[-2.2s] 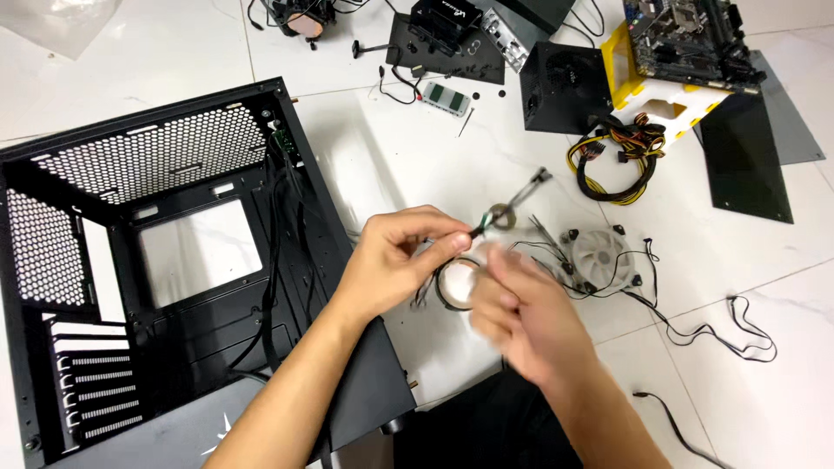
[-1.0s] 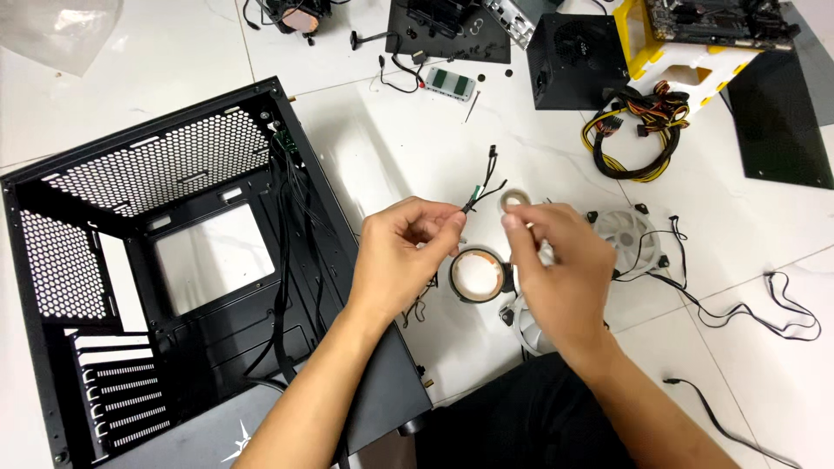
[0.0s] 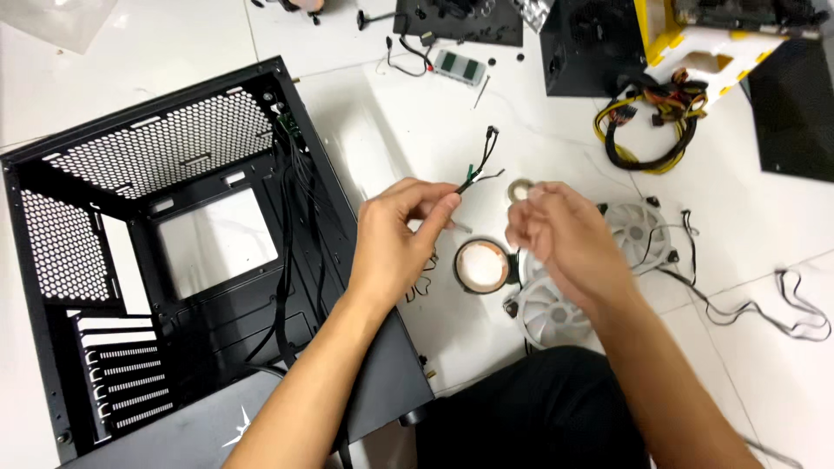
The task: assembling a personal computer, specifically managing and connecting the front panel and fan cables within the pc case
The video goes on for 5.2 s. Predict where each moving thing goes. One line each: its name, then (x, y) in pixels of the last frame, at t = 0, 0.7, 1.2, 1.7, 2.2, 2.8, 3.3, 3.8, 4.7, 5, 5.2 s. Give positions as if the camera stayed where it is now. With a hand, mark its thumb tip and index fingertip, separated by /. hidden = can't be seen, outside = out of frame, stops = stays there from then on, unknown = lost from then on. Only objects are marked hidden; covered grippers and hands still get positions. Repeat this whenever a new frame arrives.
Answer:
bundle of thin black front panel cables: (453, 195) (476, 205) (444, 225) (389, 227) (338, 198) (333, 180) (332, 182) (322, 171) (317, 176) stops
left hand: (455, 202)/(460, 193) (481, 218)/(478, 200) (261, 159)/(271, 150) (301, 145)/(310, 143) (331, 164)/(332, 164) (315, 145)/(326, 150) (313, 162)/(321, 165) (308, 151)/(321, 151) (313, 161)/(315, 158) (305, 160)/(306, 159) (301, 159)/(303, 159)
right hand: (527, 191)/(514, 200) (461, 204)/(449, 190) (721, 241)/(700, 241) (599, 290)/(609, 258) (296, 150)/(298, 160) (317, 166)/(325, 184) (329, 185)/(338, 193) (273, 126)/(286, 116) (277, 118)/(285, 116) (289, 123)/(294, 122) (286, 146)/(296, 132)

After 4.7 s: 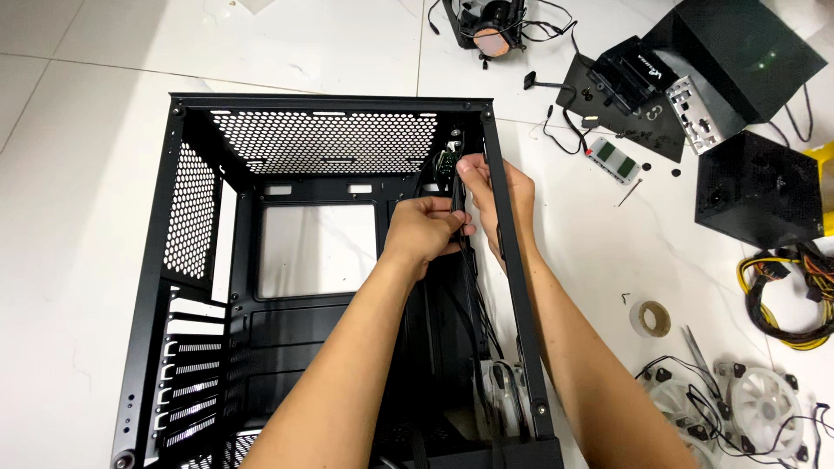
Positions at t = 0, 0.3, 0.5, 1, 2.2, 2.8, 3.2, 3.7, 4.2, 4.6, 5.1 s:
bundle of thin black front panel cables: (464, 232) (460, 228) (459, 226) (467, 224) (461, 243) (341, 305) (325, 339) (336, 407) (374, 422) (374, 412) (510, 284)
left hand: (464, 214)/(461, 209) (455, 210)/(452, 206) (453, 208)/(449, 206) (434, 197)/(436, 209) (106, 161)/(95, 157) outside outside unknown
right hand: (458, 163)/(463, 162) (463, 171)/(464, 170) (450, 192)/(458, 178) (459, 194)/(461, 188) (514, 288)/(502, 275) (523, 278)/(514, 267) (523, 291)/(517, 279) (526, 299)/(524, 283) (526, 304)/(523, 292) (528, 304)/(524, 290) (529, 312)/(518, 299)

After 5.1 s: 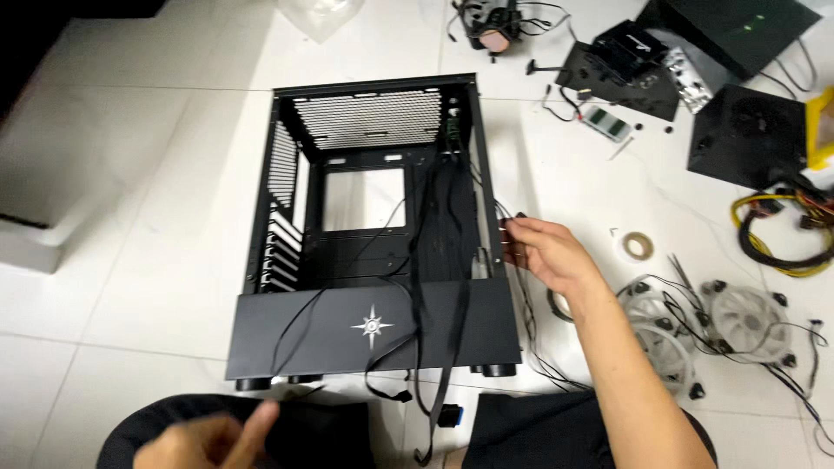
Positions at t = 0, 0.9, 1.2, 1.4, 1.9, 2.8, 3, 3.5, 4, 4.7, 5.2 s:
bundle of thin black front panel cables: (495, 208) (468, 197) (470, 200) (469, 198) (471, 194) (439, 146) (417, 140) (398, 247) (364, 284) (357, 296) (342, 402)
left hand: (283, 383)/(260, 457) (452, 170)/(466, 181) (451, 174)/(462, 182) (441, 167)/(452, 178) (464, 181)/(452, 192) (317, 112)/(324, 118) (253, 122)/(252, 126) (301, 304)/(304, 316) (284, 382)/(281, 392) (302, 390)/(336, 382) (341, 413)/(401, 400)
right hand: (509, 227)/(504, 222) (490, 224)/(484, 216) (491, 226)/(484, 218) (492, 226)/(486, 218) (488, 230)/(484, 223) (531, 210)/(531, 217) (532, 214)/(531, 221) (524, 228)/(524, 230) (535, 257)/(533, 251) (531, 259)/(528, 253) (469, 370)/(455, 345)

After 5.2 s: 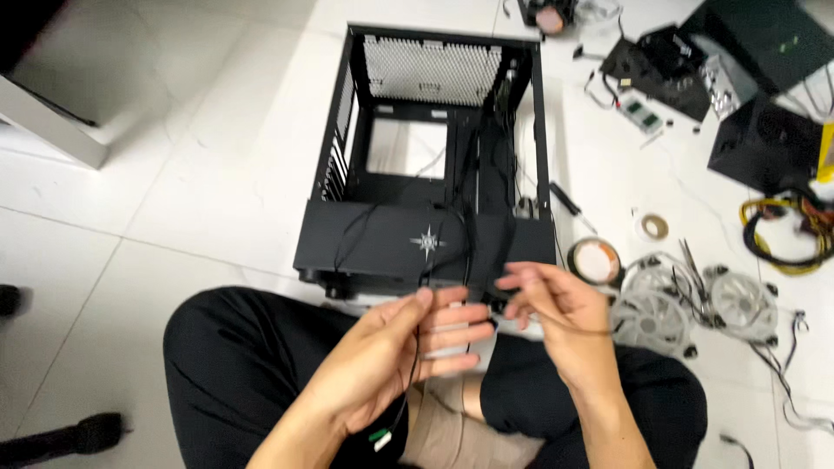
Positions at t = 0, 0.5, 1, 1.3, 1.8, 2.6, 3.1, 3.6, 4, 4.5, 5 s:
bundle of thin black front panel cables: (425, 287) (434, 255) (481, 168) (493, 154) (514, 143) (516, 129) (519, 130) (521, 131) (519, 130) (517, 129) (517, 117)
left hand: (428, 292)/(471, 296) (423, 341)/(399, 368) (480, 160)/(493, 171) (489, 135)/(494, 150) (503, 129)/(514, 141) (509, 127)/(514, 130) (512, 126)/(515, 129) (512, 124)/(517, 130) (514, 123)/(516, 130) (506, 115)/(507, 123) (511, 95)/(510, 104)
right hand: (522, 288)/(510, 269) (507, 337)/(493, 312) (489, 319)/(472, 308) (600, 152)/(598, 140) (525, 117)/(527, 116) (515, 116)/(514, 119) (515, 115)/(516, 120) (508, 112)/(514, 111) (507, 107)/(513, 111) (508, 107)/(512, 109) (513, 114)/(513, 116)

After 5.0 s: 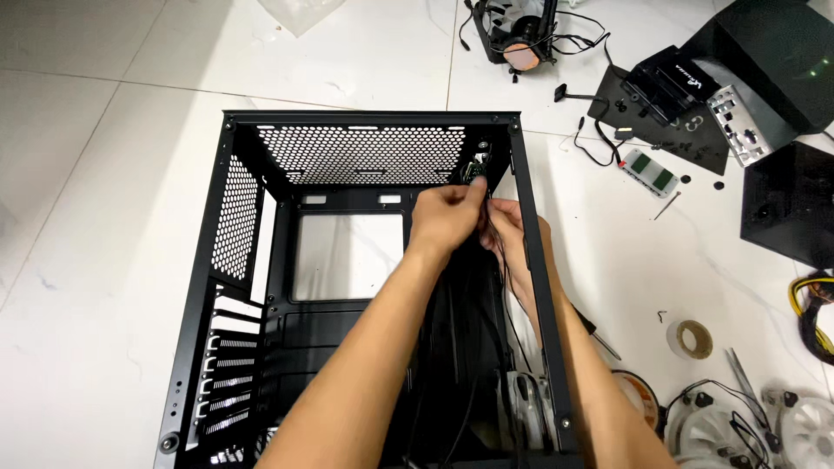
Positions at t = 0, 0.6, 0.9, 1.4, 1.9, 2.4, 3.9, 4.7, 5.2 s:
bundle of thin black front panel cables: (490, 219) (487, 218) (488, 218) (485, 214) (483, 216) (480, 215) (472, 251) (462, 270) (470, 282)
left hand: (478, 187)/(477, 195) (483, 190)/(481, 189) (482, 190)/(481, 189) (483, 188)/(481, 189) (483, 191)/(482, 191) (483, 192)/(483, 193) (481, 230)/(477, 243) (446, 252)/(437, 236) (471, 253)/(466, 262)
right hand: (483, 207)/(484, 205) (481, 204)/(483, 203) (482, 203)/(485, 200) (478, 210)/(480, 206) (476, 210)/(475, 209) (477, 208)/(477, 205) (659, 318)/(653, 306) (732, 421)/(744, 398) (511, 314)/(510, 292)

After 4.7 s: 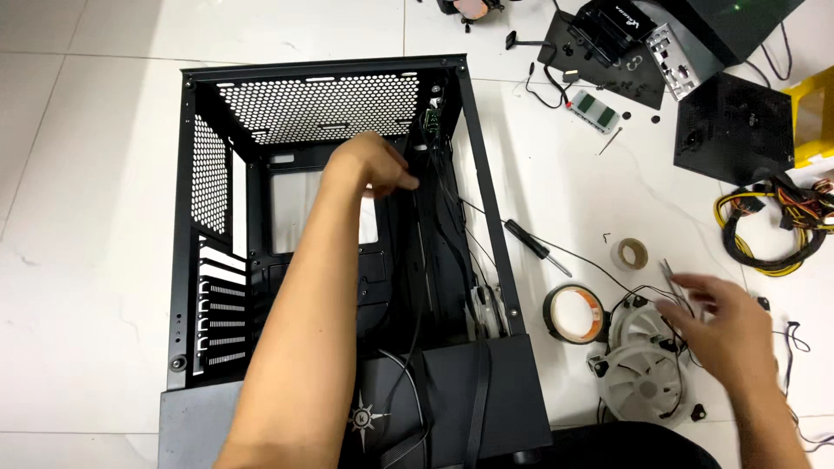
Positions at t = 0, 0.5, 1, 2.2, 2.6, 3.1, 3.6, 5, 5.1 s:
bundle of thin black front panel cables: (430, 202) (437, 210) (448, 190) (417, 166) (268, 388) outside outside outside outside
left hand: (414, 185)/(405, 174) (436, 184)/(433, 195) (454, 177)/(440, 175) (402, 101)/(408, 115) (271, 293)/(270, 326) outside outside outside outside
right hand: (656, 301)/(667, 283) (474, 232)/(473, 215) (501, 222)/(496, 214) (542, 242)/(525, 237) (573, 283)/(568, 266) outside outside outside outside

